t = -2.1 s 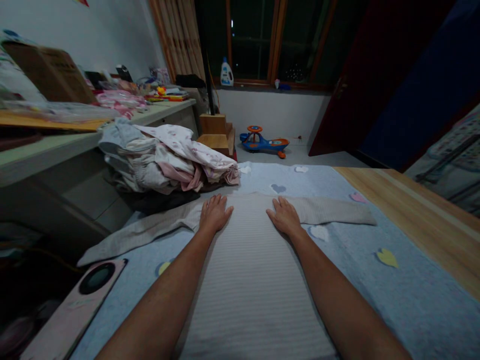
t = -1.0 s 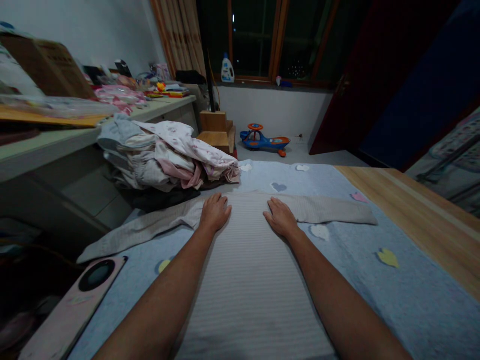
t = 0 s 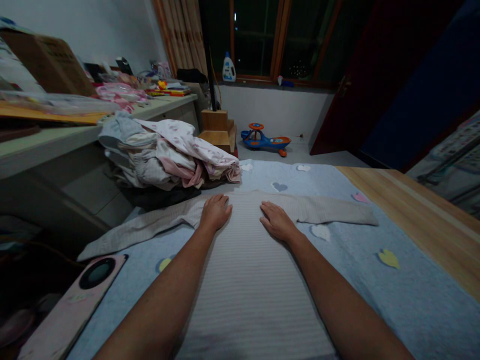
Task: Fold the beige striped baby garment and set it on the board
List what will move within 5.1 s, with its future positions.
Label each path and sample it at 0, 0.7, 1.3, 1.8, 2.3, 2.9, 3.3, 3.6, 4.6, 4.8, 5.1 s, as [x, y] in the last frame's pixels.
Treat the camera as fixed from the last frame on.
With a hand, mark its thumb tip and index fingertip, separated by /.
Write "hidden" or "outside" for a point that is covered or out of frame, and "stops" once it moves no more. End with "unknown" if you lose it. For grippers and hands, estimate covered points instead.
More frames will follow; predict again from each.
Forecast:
left hand: [230, 205]/[229, 199] [229, 206]/[231, 201] [242, 222]/[237, 208] [233, 231]/[231, 215] [232, 231]/[231, 215] [232, 231]/[231, 216] [231, 231]/[230, 216] [225, 227]/[227, 216] [204, 225]/[216, 214] [198, 227]/[213, 214] [187, 221]/[199, 211]
right hand: [262, 219]/[259, 207] [262, 216]/[263, 204] [269, 212]/[267, 203] [276, 211]/[268, 204] [253, 227]/[253, 210] [275, 210]/[275, 201] [287, 206]/[285, 200] [291, 207]/[287, 200] [265, 213]/[262, 204] [260, 217]/[259, 207] [266, 214]/[267, 205]

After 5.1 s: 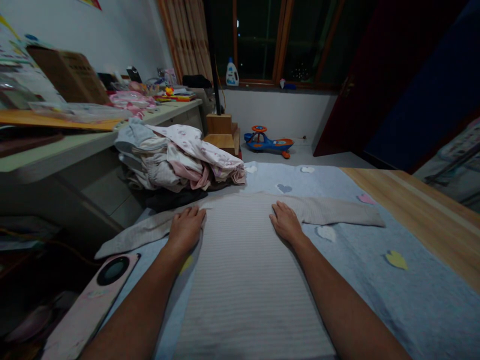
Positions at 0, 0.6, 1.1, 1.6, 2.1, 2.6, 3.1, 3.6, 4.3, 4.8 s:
beige striped baby garment: [252, 255] [248, 256] [248, 256] [248, 256] [250, 255] [250, 256] [251, 256] [252, 256] [258, 261] [260, 261]
left hand: [195, 222]/[206, 212] [178, 221]/[183, 220] [173, 214]/[175, 215] [216, 215]/[219, 214] [216, 220]/[224, 210] [204, 217]/[209, 208] [232, 227]/[243, 217] [215, 224]/[216, 217] [206, 286]/[205, 270] [204, 309]/[215, 275]
right hand: [271, 215]/[272, 206] [272, 216]/[272, 207] [263, 222]/[261, 211] [264, 221]/[260, 214] [261, 220]/[256, 216] [252, 224]/[248, 219] [242, 234]/[253, 199] [267, 217]/[266, 199] [276, 202]/[271, 201] [277, 203]/[281, 197]

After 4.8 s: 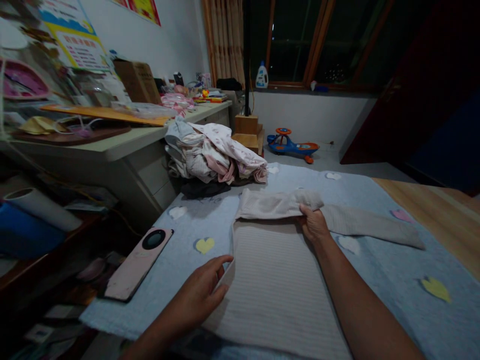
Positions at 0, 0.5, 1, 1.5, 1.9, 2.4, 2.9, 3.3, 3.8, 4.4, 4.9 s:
beige striped baby garment: [275, 258] [283, 259] [285, 257] [287, 254] [286, 253] [287, 256] [290, 255] [289, 254] stops
left hand: [224, 287]/[234, 260] [243, 299]/[264, 279] [256, 230]/[260, 218] [259, 215]/[257, 205] [258, 206]/[256, 197] [261, 208]/[258, 197] [249, 237]/[254, 224] [256, 255]/[256, 237] [268, 290]/[264, 258] [270, 298]/[270, 265] [254, 262]/[263, 260]
right hand: [298, 205]/[302, 200] [311, 203]/[317, 196] [319, 203]/[322, 195] [321, 203]/[323, 196] [324, 204]/[324, 197] stops

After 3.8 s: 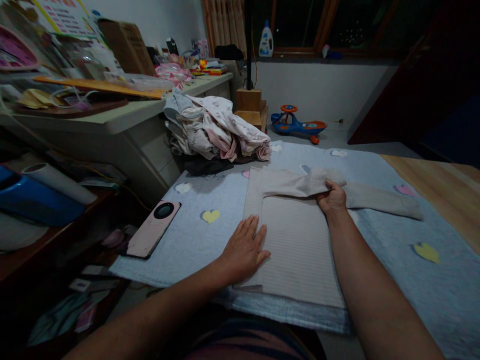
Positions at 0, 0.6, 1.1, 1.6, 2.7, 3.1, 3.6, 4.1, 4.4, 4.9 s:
left hand: [269, 253]/[266, 227] [270, 258]/[271, 233] [256, 230]/[265, 229] [260, 230]/[264, 236] [263, 206]/[261, 193] [264, 184]/[260, 177] [254, 180]/[256, 174] [255, 184]/[251, 178] [253, 191]/[253, 183] [253, 189]/[257, 185]
right hand: [325, 181]/[327, 175] [325, 182]/[327, 175] [328, 181]/[330, 174] [328, 181]/[329, 173] [336, 182]/[337, 174] [337, 182]/[337, 174] [340, 183]/[339, 175] [342, 182]/[340, 174] [342, 182]/[341, 174] [335, 184]/[339, 178]

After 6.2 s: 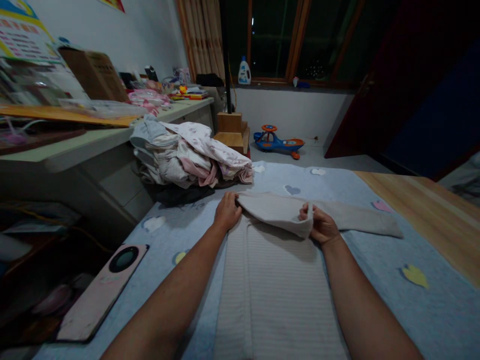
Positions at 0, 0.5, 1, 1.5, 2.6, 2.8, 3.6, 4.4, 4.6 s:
left hand: [239, 206]/[239, 197] [243, 208]/[246, 201] [256, 218]/[254, 206] [258, 258]/[252, 233] [255, 214]/[252, 203] [257, 216]/[251, 202] [247, 236]/[248, 216] [248, 228]/[249, 215] [250, 224]/[252, 216]
right hand: [310, 216]/[306, 209] [327, 204]/[328, 201] [320, 203]/[323, 202] [321, 204]/[325, 202] [321, 204]/[324, 203] [322, 204]/[324, 202] [321, 204]/[324, 203] [315, 200]/[317, 198] [304, 203]/[304, 200]

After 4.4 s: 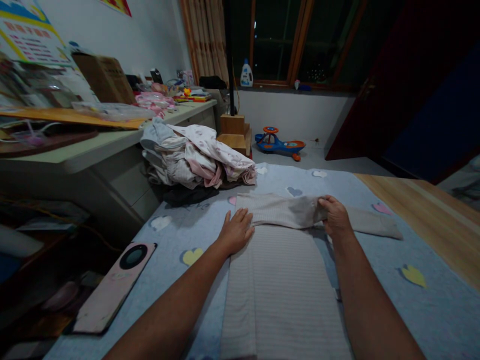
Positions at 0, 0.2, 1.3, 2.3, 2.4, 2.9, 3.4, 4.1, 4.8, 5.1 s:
left hand: [252, 228]/[253, 216] [254, 225]/[255, 217] [271, 220]/[265, 203] [269, 215]/[267, 204] [270, 216]/[268, 204] [272, 221]/[267, 205] [286, 217]/[287, 206] [284, 217]/[284, 205] [287, 218]/[282, 205] [260, 206]/[254, 197]
right hand: [317, 201]/[319, 200] [307, 205]/[307, 202] [320, 207]/[323, 206] [302, 211]/[303, 198] [285, 216]/[284, 201] [297, 219]/[304, 210] [290, 219]/[290, 207] [288, 219]/[284, 207] [303, 216]/[316, 210] [303, 216]/[316, 210]

